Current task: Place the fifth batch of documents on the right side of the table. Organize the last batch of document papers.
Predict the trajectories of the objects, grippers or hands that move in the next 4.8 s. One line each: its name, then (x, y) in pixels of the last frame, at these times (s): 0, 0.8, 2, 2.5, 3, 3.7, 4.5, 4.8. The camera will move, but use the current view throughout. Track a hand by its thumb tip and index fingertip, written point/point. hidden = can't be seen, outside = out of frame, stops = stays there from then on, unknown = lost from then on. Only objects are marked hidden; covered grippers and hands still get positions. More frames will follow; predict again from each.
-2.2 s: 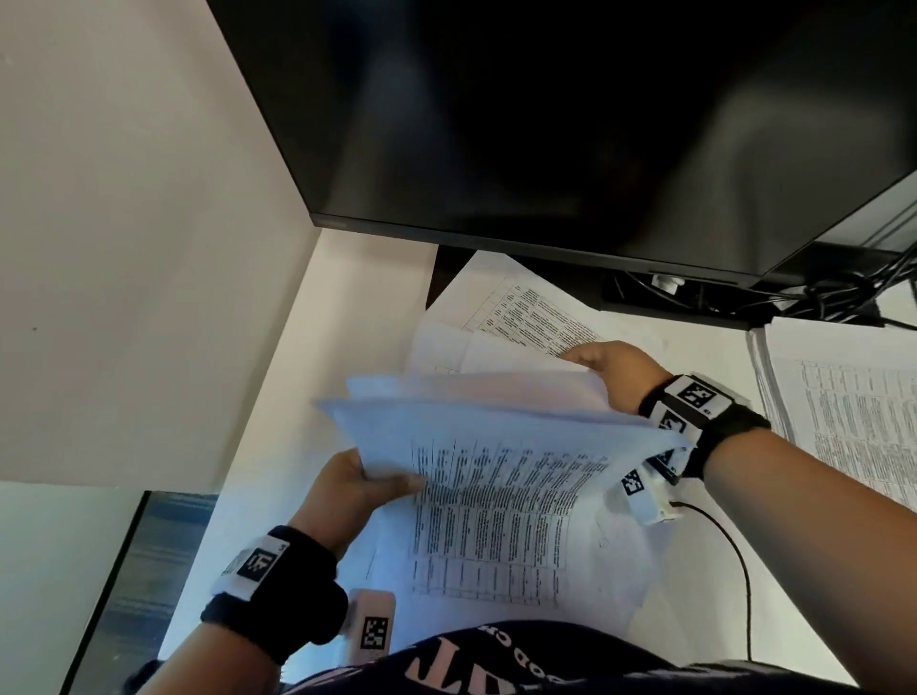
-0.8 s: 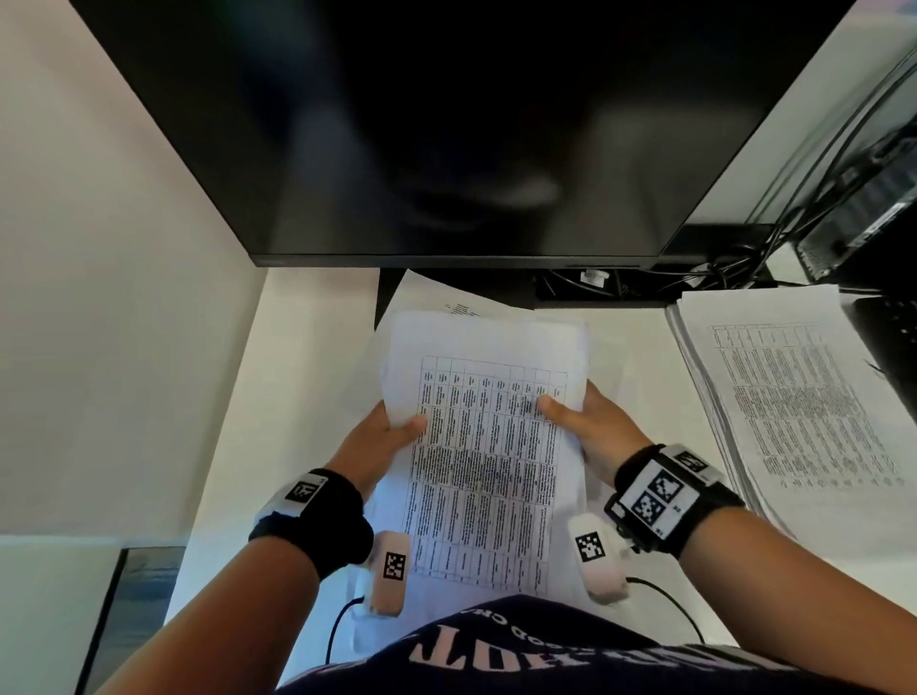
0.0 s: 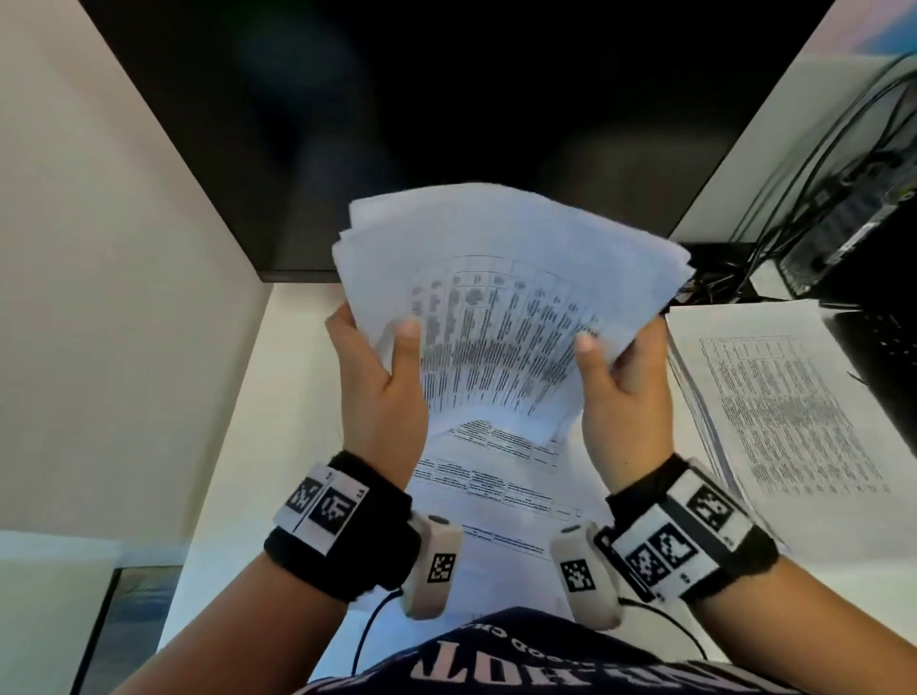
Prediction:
batch of printed sheets: (502, 315) (496, 302) hidden hidden (787, 414) stops
loose batch of printed sheets: (494, 494) (494, 494) (494, 494) (494, 494) (494, 494) (461, 443) (481, 446) (499, 449)
left hand: (407, 317)/(377, 288) (425, 353)/(409, 327) unknown
right hand: (580, 335)/(601, 292) (569, 360)/(563, 329) unknown

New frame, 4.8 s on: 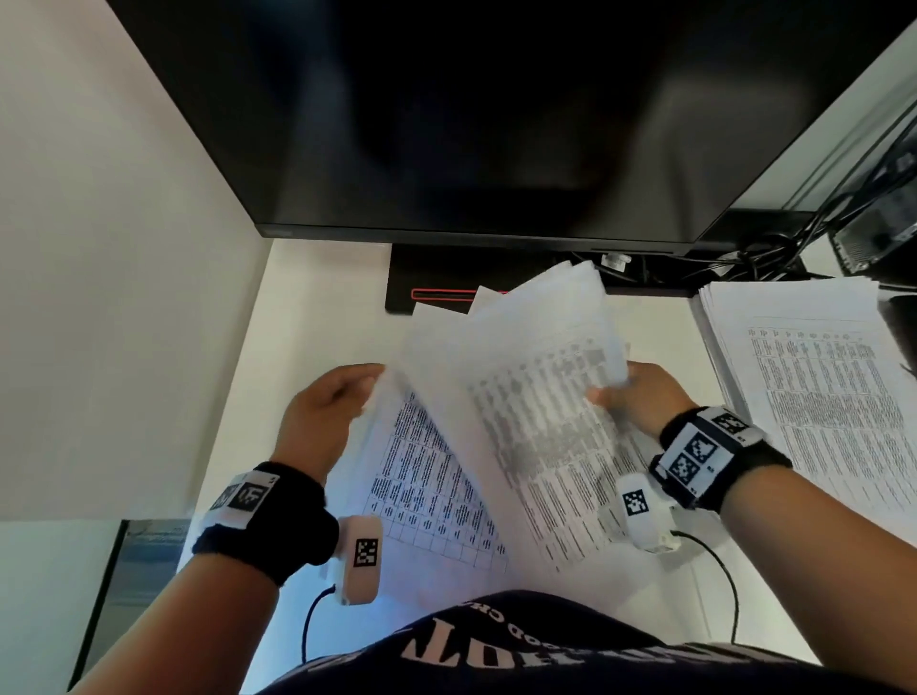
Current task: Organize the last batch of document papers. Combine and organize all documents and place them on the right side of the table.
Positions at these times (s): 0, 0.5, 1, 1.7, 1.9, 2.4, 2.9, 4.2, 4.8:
loose batch of printed sheets: (523, 437) (497, 460) (479, 450) (528, 379) (562, 271) (599, 244) (564, 295) (861, 430) (820, 417)
left hand: (367, 387)/(383, 369) (417, 425)/(404, 409) (409, 403)/(401, 403) (422, 351)/(428, 338) (421, 293)/(415, 254) (451, 276)/(447, 216) (433, 274)/(429, 229) (753, 413)/(737, 417) (753, 390)/(713, 389)
right hand: (584, 393)/(592, 398) (552, 434)/(562, 452) (607, 417)/(614, 421) (623, 353)/(618, 326) (681, 306)/(690, 275) (697, 286)/(709, 243) (637, 328)/(667, 277) outside (878, 396)/(884, 405)

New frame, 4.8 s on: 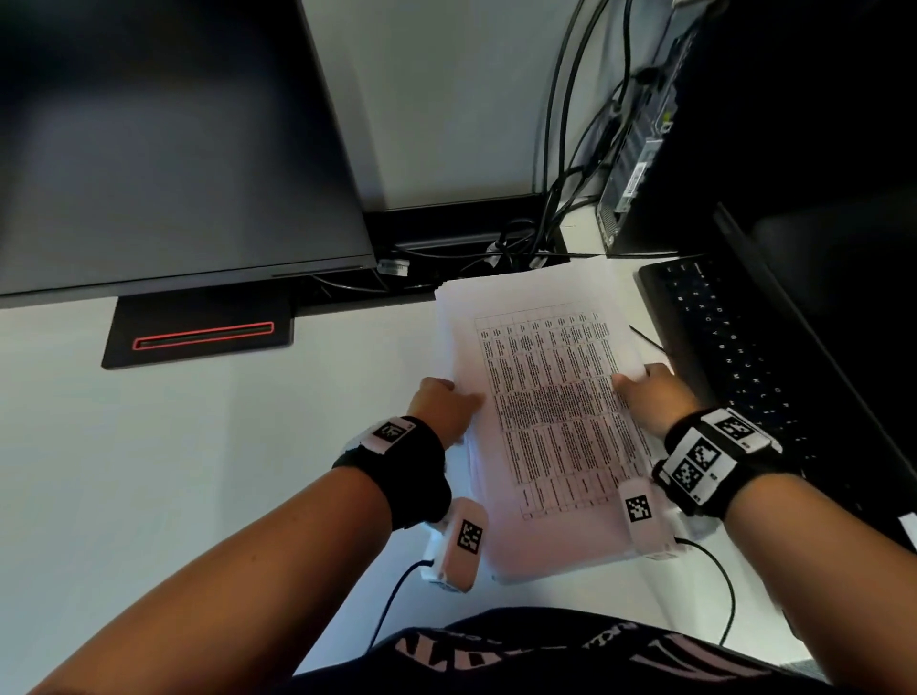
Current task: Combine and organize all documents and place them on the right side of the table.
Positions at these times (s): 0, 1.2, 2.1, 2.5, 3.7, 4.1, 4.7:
thick stack of printed documents: (552, 416) (278, 384) (130, 383) (195, 360) (180, 447) (219, 434) (321, 458)
left hand: (478, 393)/(457, 394) (135, 414)/(94, 359) (50, 428)/outside (66, 439)/(78, 399) unknown
right hand: (615, 375)/(636, 380) (398, 404)/(401, 365) (357, 460)/(372, 422) (349, 430)/(356, 394) (307, 434)/(294, 360) (129, 452)/(191, 388) (381, 403)/(381, 398)

